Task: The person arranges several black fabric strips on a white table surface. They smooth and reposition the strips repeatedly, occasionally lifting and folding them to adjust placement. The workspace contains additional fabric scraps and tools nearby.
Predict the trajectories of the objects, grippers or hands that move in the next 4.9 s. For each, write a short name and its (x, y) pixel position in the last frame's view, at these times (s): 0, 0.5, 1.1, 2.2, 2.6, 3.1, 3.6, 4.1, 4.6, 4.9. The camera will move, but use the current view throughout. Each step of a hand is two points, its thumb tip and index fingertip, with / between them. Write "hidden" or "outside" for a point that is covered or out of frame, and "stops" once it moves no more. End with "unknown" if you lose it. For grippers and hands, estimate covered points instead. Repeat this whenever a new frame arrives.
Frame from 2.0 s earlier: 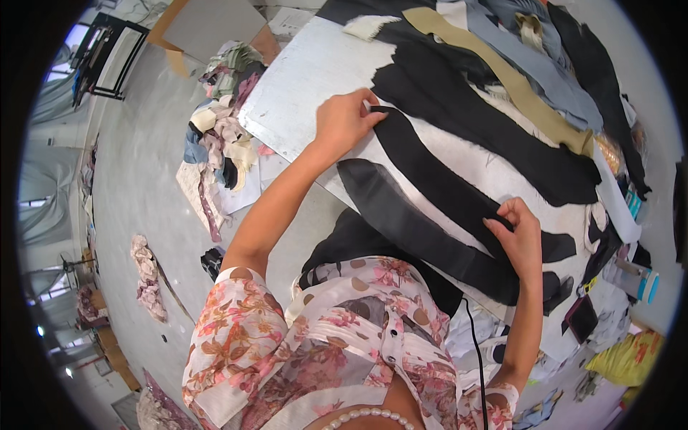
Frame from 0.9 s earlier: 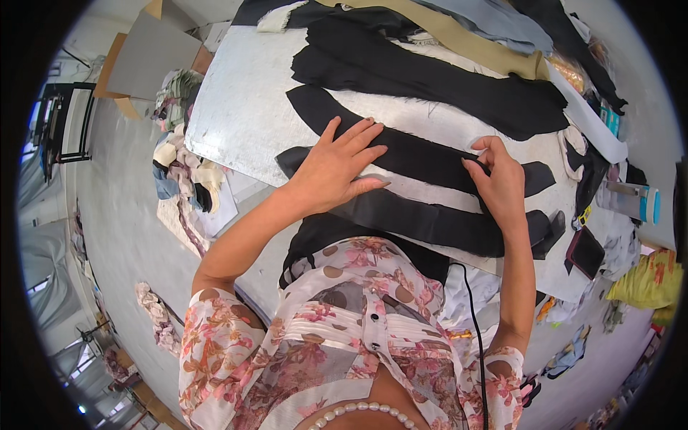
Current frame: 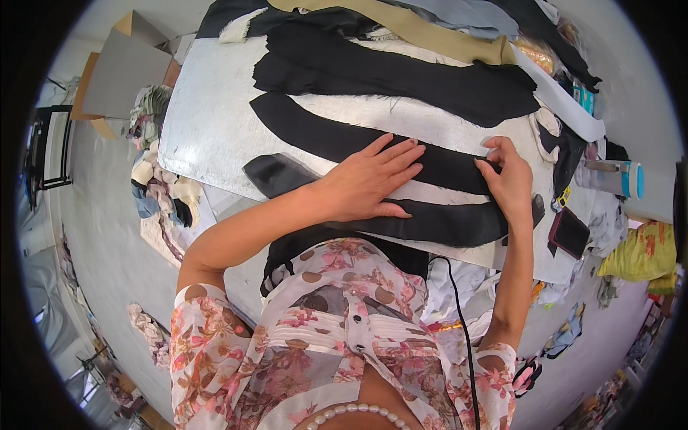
sheer black interfacing piece: (303, 185) (303, 185) (303, 185) (303, 185) (303, 185) (303, 190) (334, 155) (471, 182) (599, 247) (550, 225)
small sheer black fabric scrap: (534, 212) (534, 212) (534, 212) (595, 138) hidden hidden hidden hidden (582, 130) (582, 130)
left hand: (405, 217)/(417, 164) (444, 226)/(460, 175) (443, 223)/(459, 174) (395, 179)/(422, 143) (253, 152)/(252, 137) (285, 178)/(275, 147) (293, 181)/(272, 147) (307, 185)/(294, 147) (297, 184)/(282, 148) (322, 199)/(312, 170)
right hand: (479, 164)/(488, 147) (511, 177)/(517, 160) (525, 166)/(529, 157) (592, 147)/(604, 133) (339, 206)/(342, 192) (324, 168)/(324, 166) (358, 136)/(348, 141) (504, 147)/(484, 142) (615, 249)/(609, 243) (567, 203)/(560, 197)

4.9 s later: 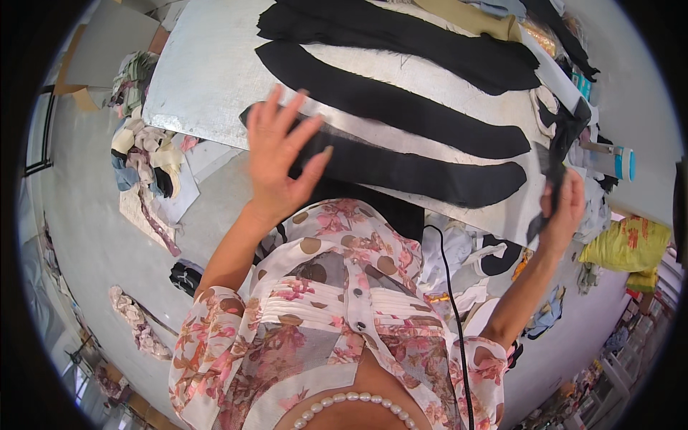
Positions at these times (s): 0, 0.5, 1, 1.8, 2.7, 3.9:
sheer black interfacing piece: (550, 193) (384, 136) (347, 108) (325, 82) stops
left hand: (324, 151)/(317, 118) (370, 116)/(397, 116) (304, 74)/(303, 76) (278, 54)/(269, 50) (313, 105)/(314, 65) (356, 180)/(378, 155)
right hand: (565, 176)/(559, 170) (407, 164)/(417, 123) (407, 143)/(400, 105) (380, 110)/(382, 75) (386, 101)/(392, 66) (410, 178)/(417, 168)

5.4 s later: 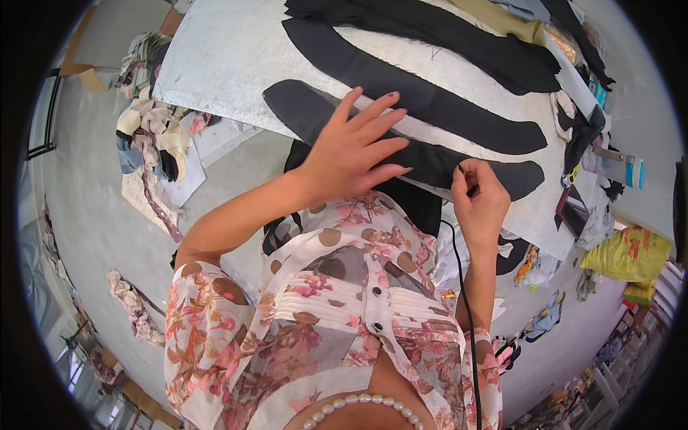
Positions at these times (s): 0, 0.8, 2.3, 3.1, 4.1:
left hand: (395, 169)/(403, 142) (429, 158)/(434, 150) (419, 162)/(424, 147) (423, 161)/(424, 148) (415, 160)/(418, 153)
right hand: (457, 172)/(461, 170) (452, 170)/(454, 148) (446, 173)/(440, 147) (446, 155)/(450, 146) (471, 151)/(477, 137)

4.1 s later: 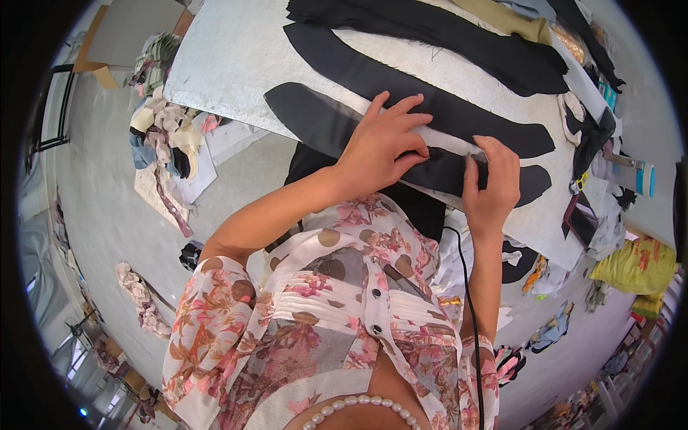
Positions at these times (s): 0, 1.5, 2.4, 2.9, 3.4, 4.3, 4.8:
left hand: (416, 162)/(419, 155) (415, 168)/(426, 160) (419, 169)/(423, 161) (427, 170)/(424, 164) (428, 170)/(424, 166) (416, 173)/(424, 163) (414, 169)/(410, 149)
right hand: (473, 155)/(479, 139) (434, 180)/(429, 183) (440, 179)/(430, 188) (433, 182)/(426, 189) (435, 179)/(428, 188) (437, 178)/(425, 180) (434, 181)/(427, 188)

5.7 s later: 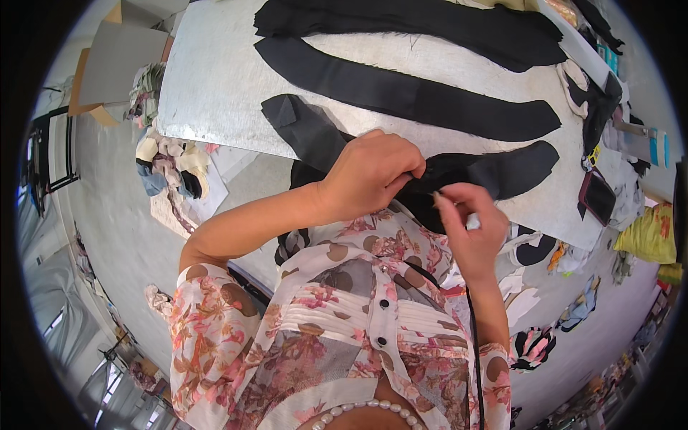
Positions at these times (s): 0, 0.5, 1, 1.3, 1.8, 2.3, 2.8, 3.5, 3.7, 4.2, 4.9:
curved black layered fabric strip: (425, 175) (421, 160) (432, 166) (432, 168) (434, 167) (435, 167) (432, 155) (427, 160) (426, 159) (426, 161) (408, 161)
left hand: (404, 177)/(411, 173) (410, 168)/(420, 147) (419, 163)/(426, 149) (416, 160)/(425, 149) (422, 160)/(428, 147) (422, 157)/(429, 145) (418, 154)/(423, 140) (416, 154)/(419, 141) (413, 153)/(419, 138) (414, 153)/(419, 136) (357, 113)/(362, 92)
right hand: (440, 197)/(450, 180) (440, 167)/(446, 153) (443, 159)/(445, 149) (444, 154)/(443, 149) (445, 146)/(446, 144) (442, 146)/(445, 145) (452, 153)/(450, 143) (447, 151)/(452, 150) (445, 147)/(449, 147) (471, 152)/(480, 129) (534, 173)/(542, 163)

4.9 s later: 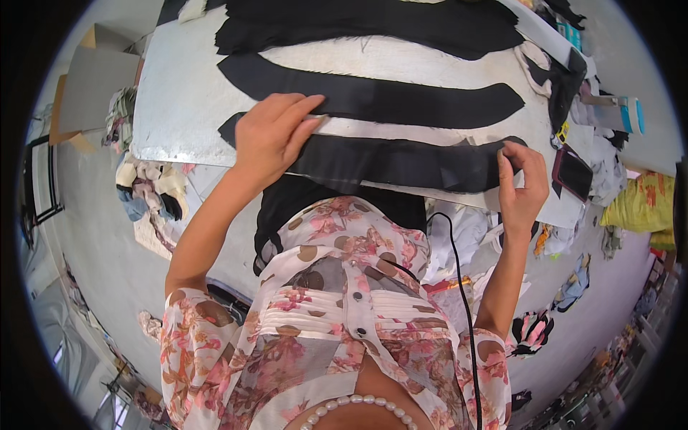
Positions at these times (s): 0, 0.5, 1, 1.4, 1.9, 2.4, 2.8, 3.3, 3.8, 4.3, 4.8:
sheer black interfacing piece: (451, 168) (463, 168) (547, 181) (617, 204) (509, 111) (433, 92) (428, 154) (458, 119) (445, 114) stops
left hand: (315, 119)/(319, 99) (404, 199)/(416, 188) (403, 196)/(411, 189) (400, 194)/(411, 188) (500, 130)/(501, 106) (413, 71)/(417, 61) (345, 132)/(344, 131) (383, 102)/(377, 104) (365, 102)/(363, 108) (370, 100)/(373, 77) (375, 136)/(380, 103)
right hand: (501, 158)/(508, 147) (488, 158)/(496, 161) (590, 194)/(587, 188) (641, 206)/(639, 195) (512, 99)/(516, 104) (459, 135)/(452, 93) (491, 177)/(498, 165) (517, 129)/(518, 104) (503, 122)/(501, 93) (500, 119)/(499, 91) (501, 113)/(502, 84)

